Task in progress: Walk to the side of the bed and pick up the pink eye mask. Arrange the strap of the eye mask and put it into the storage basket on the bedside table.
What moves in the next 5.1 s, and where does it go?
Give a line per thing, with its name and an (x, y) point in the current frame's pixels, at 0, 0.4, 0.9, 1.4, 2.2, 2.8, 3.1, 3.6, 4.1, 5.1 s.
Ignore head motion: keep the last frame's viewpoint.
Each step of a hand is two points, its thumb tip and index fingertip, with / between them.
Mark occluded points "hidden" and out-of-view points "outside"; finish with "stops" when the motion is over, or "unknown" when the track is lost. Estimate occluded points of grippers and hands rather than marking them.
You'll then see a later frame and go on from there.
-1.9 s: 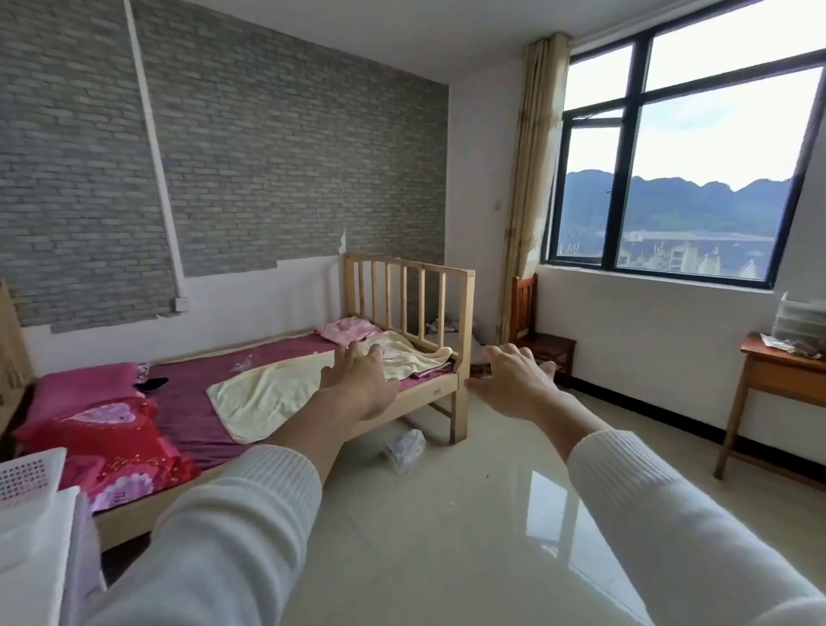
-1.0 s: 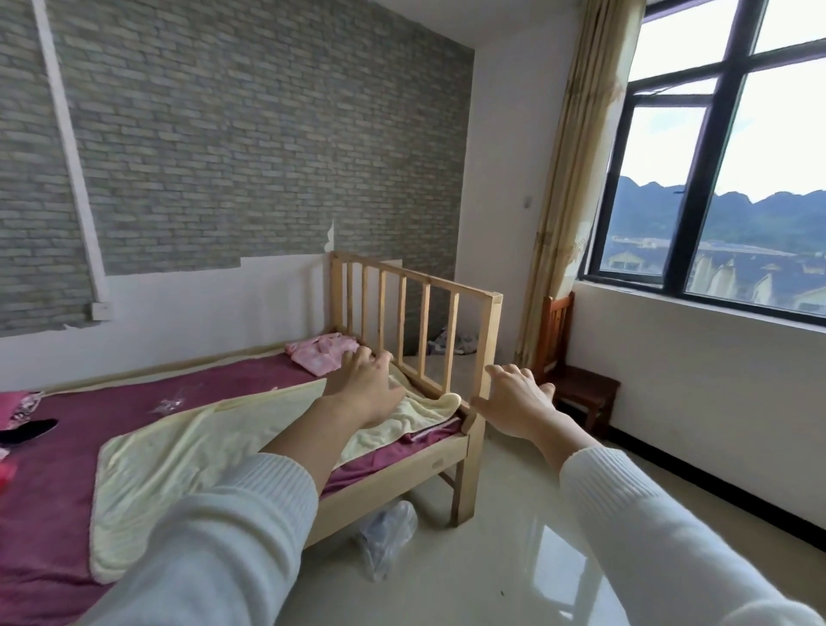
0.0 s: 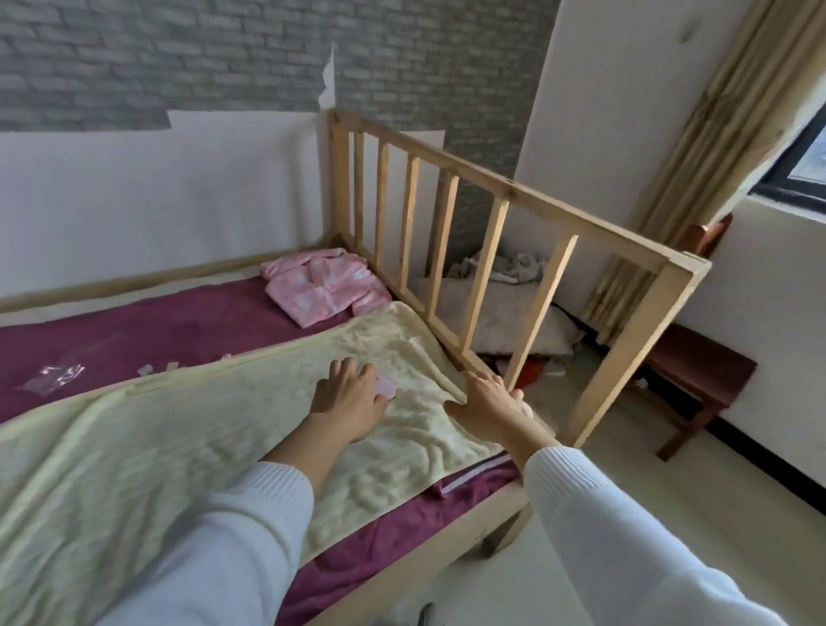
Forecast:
pink eye mask: (385, 386) (385, 386) (385, 386) (368, 343) (318, 337) (299, 326) (296, 325) (276, 357) (188, 465) hidden
left hand: (382, 390)/(372, 371) (371, 385)/(361, 379) (356, 411)/(357, 393) (352, 343)/(356, 341) (314, 342)/(313, 334) (291, 323)/(283, 335) (285, 341)/(286, 335) (250, 368)/(238, 353) (175, 467)/(188, 467) unknown
right hand: (443, 400)/(461, 372) (421, 373)/(426, 364) (386, 406)/(383, 377) (384, 338)/(372, 335) (367, 306)/(361, 303) (372, 300)/(372, 294) (348, 274)/(333, 295) (296, 349)/(295, 343) (185, 451)/(196, 461) unknown

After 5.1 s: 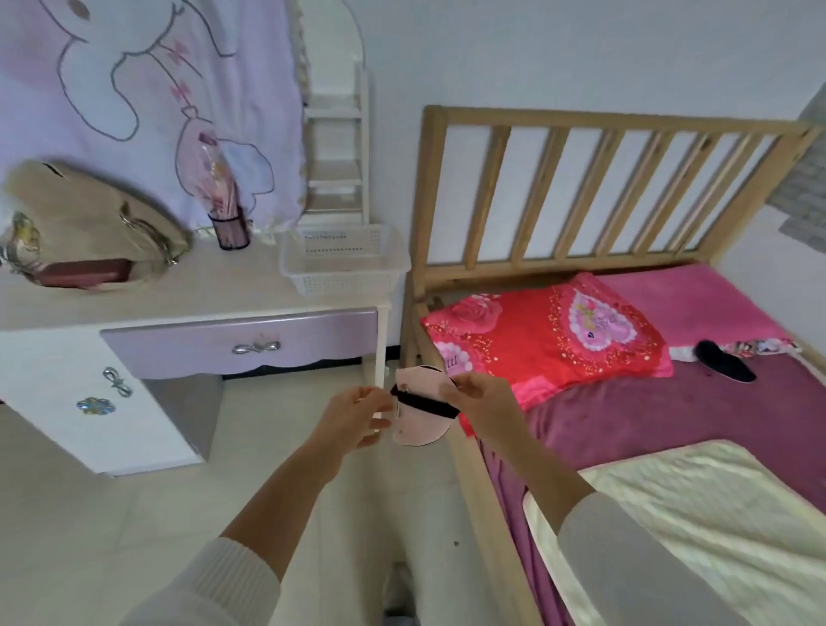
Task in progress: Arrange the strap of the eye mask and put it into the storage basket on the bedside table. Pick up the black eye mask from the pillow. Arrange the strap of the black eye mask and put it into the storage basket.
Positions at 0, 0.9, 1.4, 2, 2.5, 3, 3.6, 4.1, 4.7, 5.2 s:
pink eye mask: (421, 405) (327, 254) (318, 276) stops
black and lavender eye mask: (724, 361) (724, 361) (724, 361) (724, 361) (724, 361) (724, 361) (724, 361) (696, 322) (641, 305) (576, 305)
left hand: (390, 394)/(392, 398) (296, 258)/(286, 245) (298, 257)/(289, 233) (511, 292)/(521, 279) (639, 359)/(647, 353) (645, 366)/(660, 358) (632, 372)/(647, 367) (661, 331)/(657, 351) (645, 286)/(644, 304) (583, 295)/(574, 288)
right hand: (445, 390)/(443, 390) (340, 250)/(339, 257) (338, 262)/(341, 264) (550, 308)/(549, 301) (699, 392)/(694, 392) (697, 379)/(696, 379) (700, 363)/(707, 359) (699, 332)/(692, 324) (660, 318)/(665, 325) (608, 341)/(604, 323)

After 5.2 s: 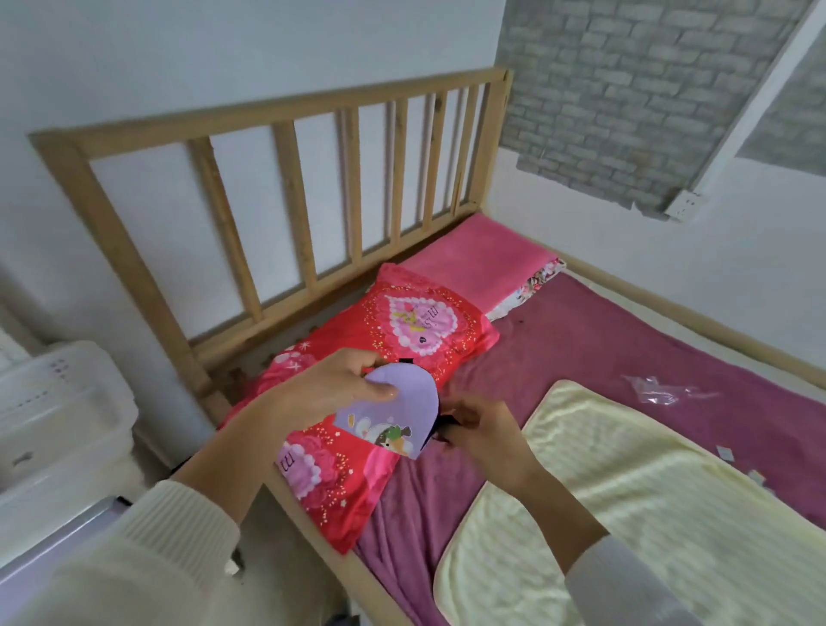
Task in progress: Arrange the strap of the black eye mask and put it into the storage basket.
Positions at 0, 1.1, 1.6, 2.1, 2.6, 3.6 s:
black and lavender eye mask: (392, 408) (51, 490) (9, 501) outside outside (28, 451)
left hand: (395, 394)/(379, 395) (67, 451)/(66, 468) (11, 476)/(29, 461) outside outside outside
right hand: (449, 435)/(434, 409) (66, 482)/(68, 501) (72, 461)/(67, 465) outside/(10, 480) outside (76, 430)/(75, 437)

